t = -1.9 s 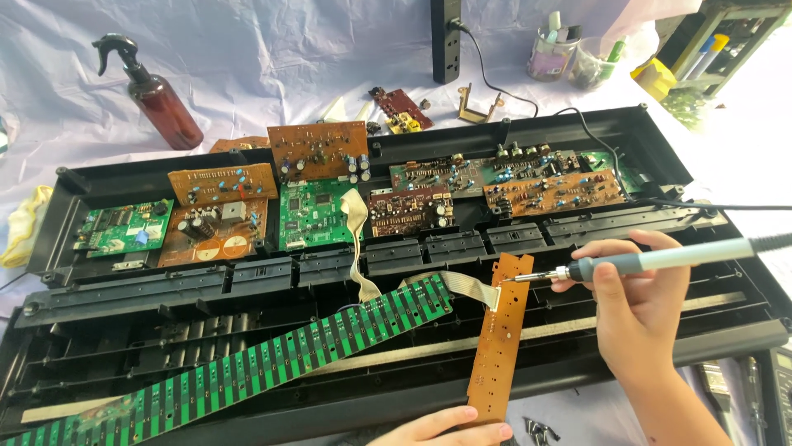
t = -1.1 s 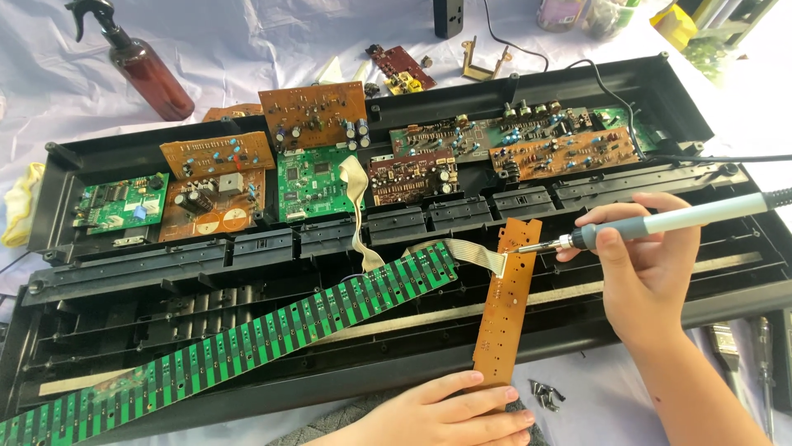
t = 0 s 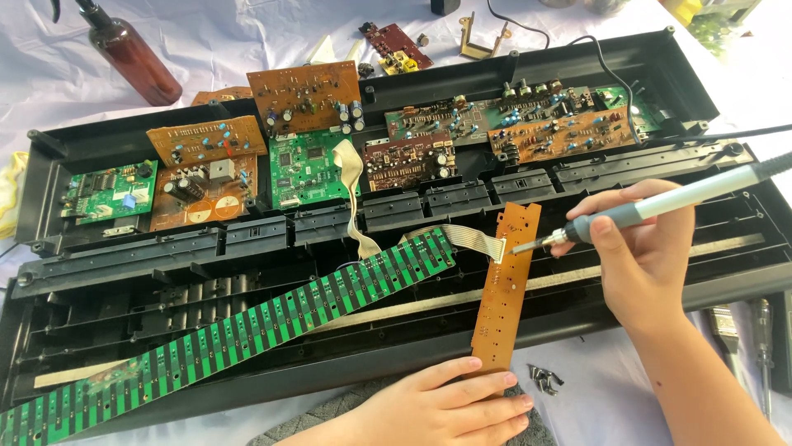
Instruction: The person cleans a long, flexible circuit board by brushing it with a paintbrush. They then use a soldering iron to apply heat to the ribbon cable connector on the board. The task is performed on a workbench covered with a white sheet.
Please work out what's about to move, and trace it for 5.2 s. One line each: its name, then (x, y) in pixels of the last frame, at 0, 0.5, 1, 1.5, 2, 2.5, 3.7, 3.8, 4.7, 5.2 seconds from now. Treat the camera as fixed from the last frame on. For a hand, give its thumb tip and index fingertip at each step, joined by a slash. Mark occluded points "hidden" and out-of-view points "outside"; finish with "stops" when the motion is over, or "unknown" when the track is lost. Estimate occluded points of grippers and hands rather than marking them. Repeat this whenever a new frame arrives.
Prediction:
grey and white soldering iron: (646, 208) (652, 209) (653, 213) (641, 224) (639, 222) (640, 222) (641, 216) stops
right hand: (598, 221)/(630, 196) (605, 219)/(640, 196) (607, 226)/(638, 197) (592, 237)/(628, 210) (590, 234)/(628, 207) stops

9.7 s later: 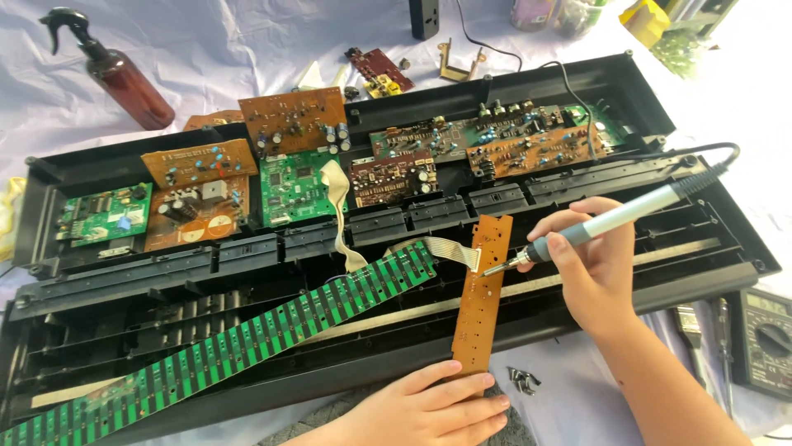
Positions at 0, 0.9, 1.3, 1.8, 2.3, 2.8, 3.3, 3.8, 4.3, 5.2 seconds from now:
grey and white soldering iron: (593, 227) (590, 225) (596, 227) (589, 230) (592, 229) (592, 226) (588, 229) (591, 228) (595, 227) (590, 251)
right hand: (553, 243)/(577, 208) (551, 241)/(576, 206) (555, 241)/(582, 209) (550, 245)/(576, 211) (552, 243)/(576, 210) (553, 240)/(576, 208) (551, 243)/(573, 212) (554, 240)/(575, 212) (559, 240)/(580, 210) (550, 260)/(579, 234)

